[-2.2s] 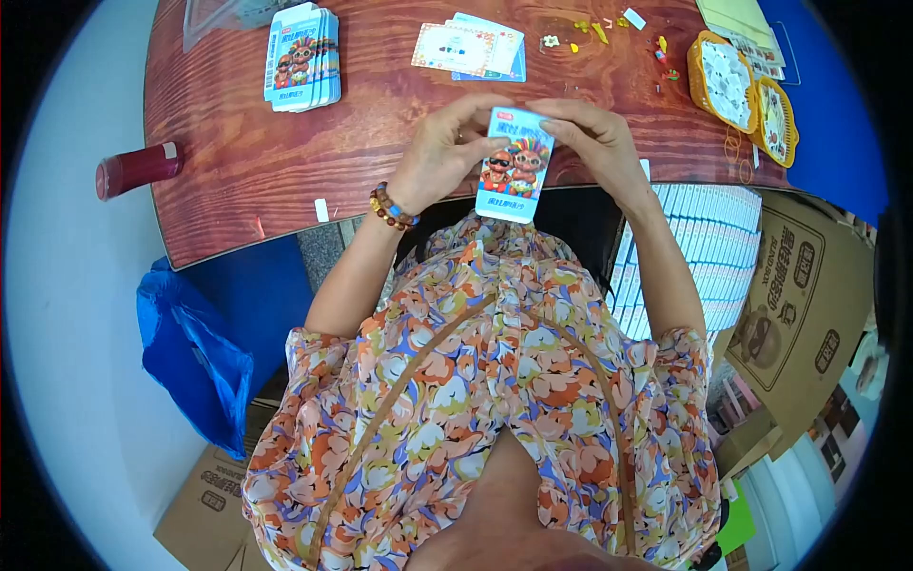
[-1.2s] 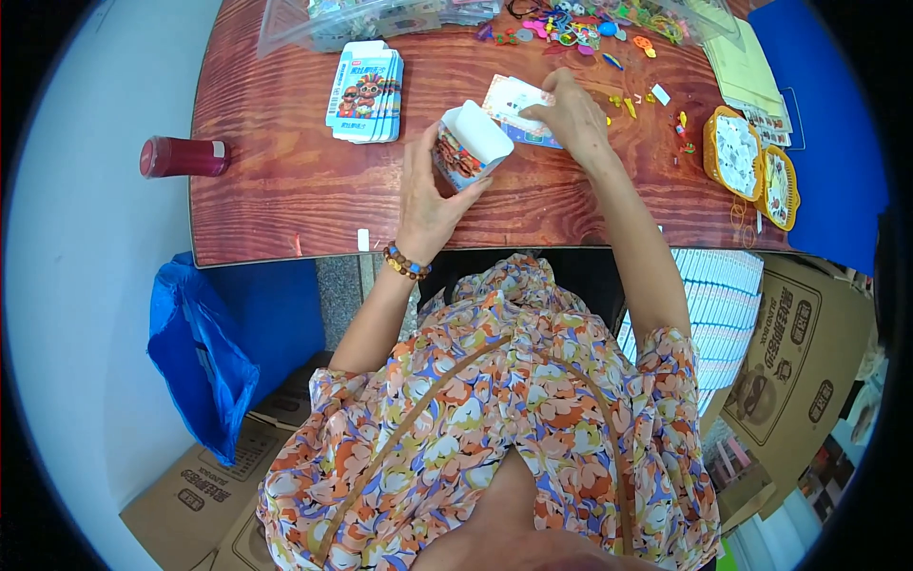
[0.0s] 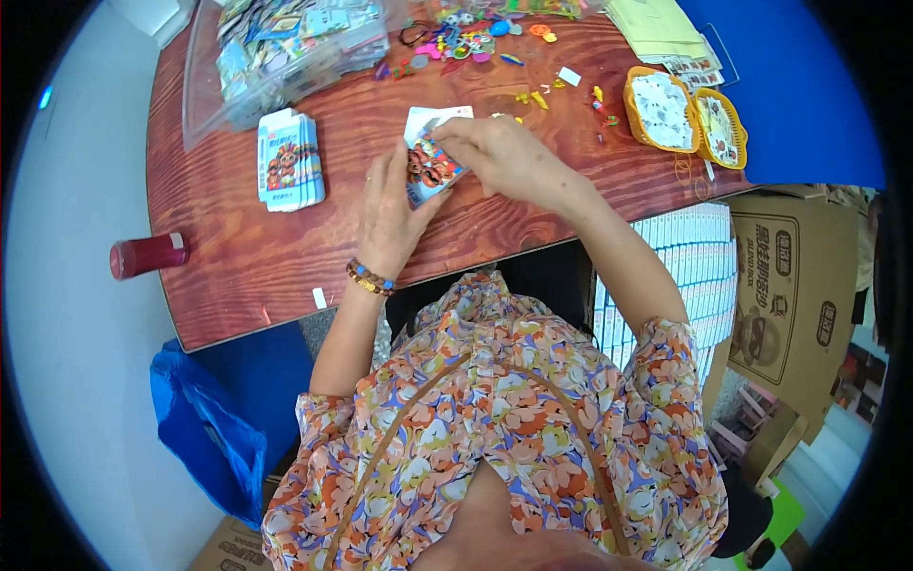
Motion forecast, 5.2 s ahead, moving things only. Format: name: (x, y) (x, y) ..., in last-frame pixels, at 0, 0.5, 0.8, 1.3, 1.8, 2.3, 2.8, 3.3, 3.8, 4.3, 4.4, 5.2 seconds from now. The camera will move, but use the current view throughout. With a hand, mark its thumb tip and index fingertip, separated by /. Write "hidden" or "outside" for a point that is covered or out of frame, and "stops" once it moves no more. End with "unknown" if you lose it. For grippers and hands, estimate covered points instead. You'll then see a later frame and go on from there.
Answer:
blue cartoon-printed carton: (432, 166) (419, 150) (430, 148) (422, 161) (456, 151) (455, 152) (535, 150) (538, 159) (560, 152) (544, 155) (542, 152) (535, 156)
small dark blue toy: (511, 59) (494, 68) hidden hidden hidden hidden hidden hidden hidden hidden hidden hidden
small white sticker: hidden hidden hidden hidden hidden hidden (683, 113) (679, 116) (580, 124) hidden hidden hidden
left hand: (441, 194)/(402, 139) (427, 181)/(388, 138) (441, 179)/(402, 129) (429, 190)/(388, 144) (460, 179)/(426, 128) (461, 184)/(426, 128) (522, 185)/(501, 118) (528, 191)/(514, 125) (553, 187)/(540, 120) (537, 189)/(519, 122) (534, 187)/(514, 121) (528, 190)/(509, 124)
right hand: (448, 149)/(446, 141) (499, 72)/(500, 63) (450, 120)/(445, 111) (544, 32)/(554, 33) (493, 139)/(495, 135) (654, 95)/(663, 96) (677, 103)/(676, 102) (676, 109)/(675, 113) (578, 146)/(571, 134) (708, 128)/(717, 132) (711, 128)/(719, 132) (717, 143)/(723, 145)

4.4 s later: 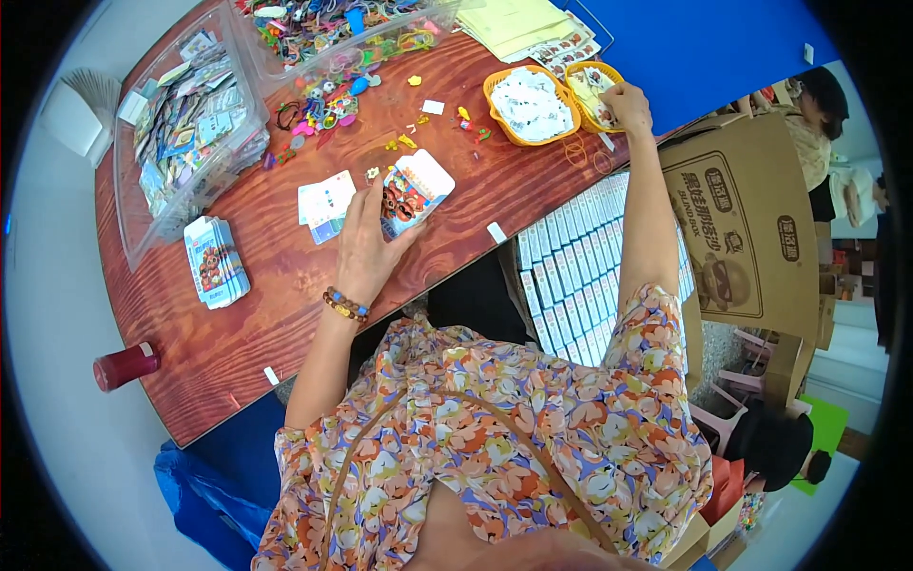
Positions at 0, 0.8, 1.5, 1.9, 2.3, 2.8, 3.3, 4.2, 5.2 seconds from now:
blue cartoon-printed carton: (414, 193) (408, 199) (394, 204) (366, 200) (368, 220) (360, 259) (372, 278) (388, 290) (390, 299)
small cartoon sticker: hidden (609, 114) (412, 181) hidden hidden hidden hidden hidden hidden
left hand: (417, 227)/(379, 175) (413, 232)/(375, 179) (406, 233)/(359, 185) (386, 228)/(330, 192) (357, 235)/(322, 199) (343, 263)/(335, 236) (355, 277)/(346, 250) (374, 284)/(365, 252) (378, 288)/(374, 255)
right hand: (596, 98)/(607, 98) (605, 110)/(612, 110) (423, 161)/(422, 159) (397, 196)/(393, 179) (389, 212)/(378, 187) (378, 235)/(363, 223) (374, 236)/(362, 232) (396, 266)/(374, 248) (419, 272)/(404, 267)

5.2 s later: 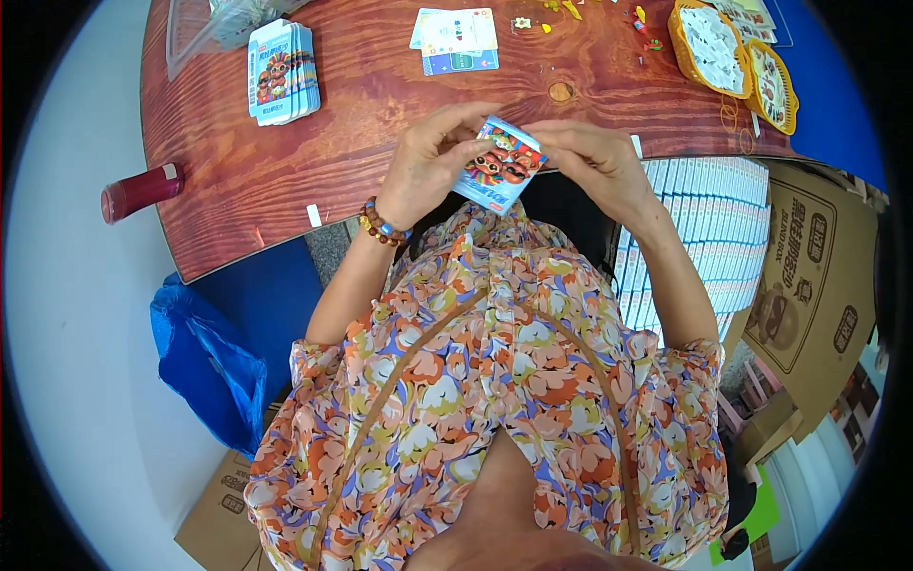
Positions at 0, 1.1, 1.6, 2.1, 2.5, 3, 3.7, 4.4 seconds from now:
blue cartoon-printed carton: (499, 166) (507, 155) (634, 202) (728, 325) hidden hidden hidden hidden
blue cartoon-printed carton: (274, 74) (274, 74) (274, 74) (274, 74) (274, 74) (262, 75) (415, 98) (447, 127)
left hand: (489, 148)/(499, 109) (488, 125)/(498, 99) (560, 173)/(580, 144) (503, 127)/(521, 100) (302, 77)/(267, 60) (298, 87)/(235, 83) (430, 138)/(373, 80) (441, 134)/(411, 75)
right hand: (548, 149)/(530, 135) (541, 151)/(530, 123) (658, 213)/(652, 202) (728, 327)/(734, 324) (683, 162)/(690, 148) (776, 275)/(786, 263) (439, 70)/(425, 45) (476, 86)/(462, 82)

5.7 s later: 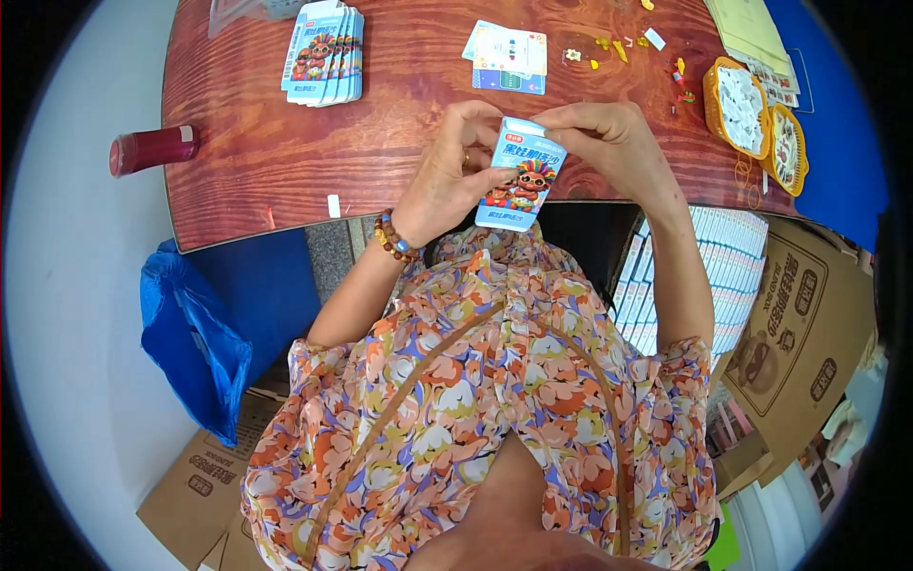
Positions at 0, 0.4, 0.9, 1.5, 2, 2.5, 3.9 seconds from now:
blue cartoon-printed carton: (521, 176) (525, 181) (530, 186) (538, 185) (538, 191) (537, 182) (454, 98)
left hand: (513, 173)/(495, 116) (520, 176)/(522, 115) (523, 178)/(528, 132) (530, 179)/(508, 93) (532, 178)/(517, 101) (531, 176)/(538, 128) (398, 116)/(462, 67)
right hand: (552, 134)/(535, 121) (554, 156)/(542, 128) (556, 161)/(545, 135) (550, 155)/(535, 128) (539, 159)/(525, 129) (569, 165)/(558, 140) (538, 104)/(505, 91)

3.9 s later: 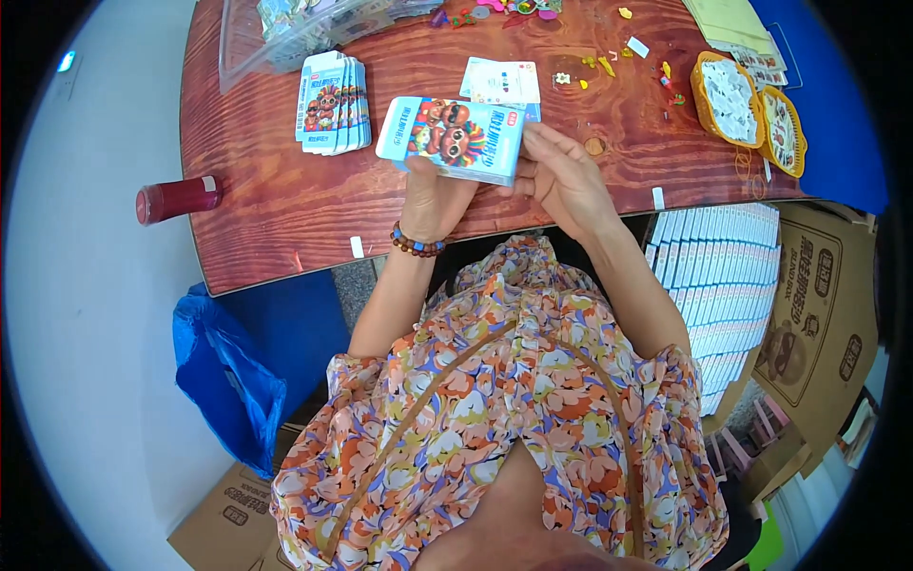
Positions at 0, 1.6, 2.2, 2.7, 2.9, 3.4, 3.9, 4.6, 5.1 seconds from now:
blue cartoon-printed carton: (454, 138) (447, 139) (460, 120) (497, 123) (493, 117) (464, 119) (473, 100) (500, 103) (509, 110)
white printed card with pale border: (504, 81) (502, 83) (537, 61) (531, 111) (510, 106) hidden hidden hidden hidden
blue and green looped trinket: hidden hidden hidden hidden hidden hidden (579, 35) (584, 45) (520, 86)
purple cord with yellow charm: hidden hidden hidden hidden hidden hidden (556, 35) (569, 52) (578, 56)
left hand: (404, 161)/(459, 106) (474, 175)/(414, 113) (470, 158)/(425, 106) (500, 156)/(466, 88) (497, 151)/(461, 85) (479, 151)/(429, 100) (485, 137)/(437, 82) (504, 140)/(463, 84) (512, 145)/(473, 86)
right hand: (533, 133)/(502, 123) (517, 111)/(523, 84) (566, 56)/(569, 47) (545, 93)/(542, 86) (533, 108)/(522, 93) outside (592, 17)/(584, 18) (616, 25)/(606, 30) (555, 73)/(544, 64)

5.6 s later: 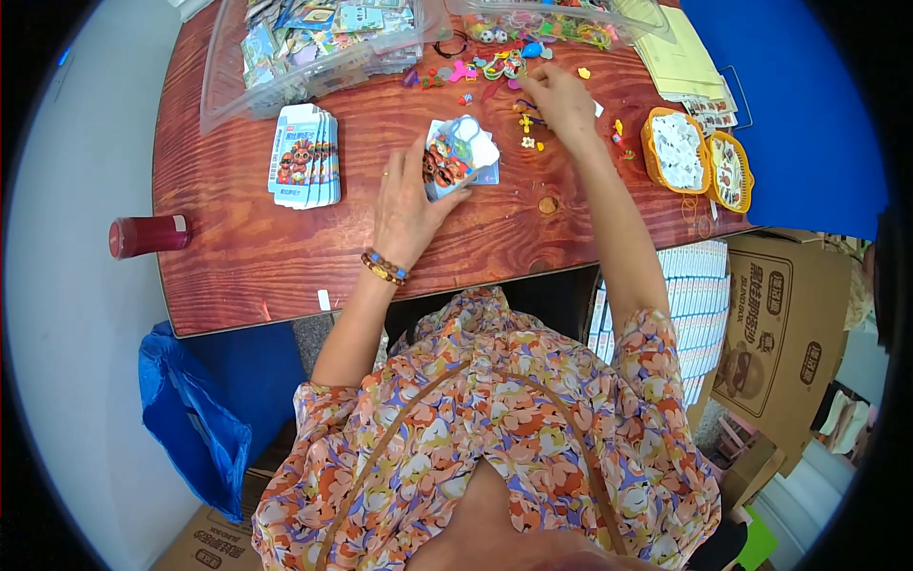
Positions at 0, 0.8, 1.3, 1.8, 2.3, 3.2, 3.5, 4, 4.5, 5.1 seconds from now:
blue cartoon-printed carton: (454, 158) (465, 162) (480, 167) (488, 176) (488, 172) (502, 183) (510, 189) (537, 183) (529, 188) (510, 180)
pink plastic toy figure: (516, 80) (585, 85) (545, 120) hidden hidden hidden hidden hidden hidden hidden
pale green cord bracelet: (506, 64) (558, 82) stops
small white sticker: hidden hidden hidden hidden hidden (678, 145) (685, 149) (644, 159) (552, 163) hidden
left hand: (463, 195)/(424, 138) (473, 200)/(433, 143) (485, 206)/(446, 145) (495, 209)/(464, 145) (495, 208)/(466, 148) (507, 221)/(487, 152) (513, 226)/(495, 155) (530, 220)/(515, 154) (527, 220)/(508, 157) (515, 217)/(494, 149)
right hand: (523, 82)/(531, 80) (583, 96)/(586, 79) (560, 112)/(559, 100) (514, 154)/(515, 145) (661, 123)/(658, 113) (684, 146)/(682, 143) (691, 149)/(688, 144) (655, 158)/(649, 161) (581, 164)/(579, 156) (723, 171)/(725, 177)

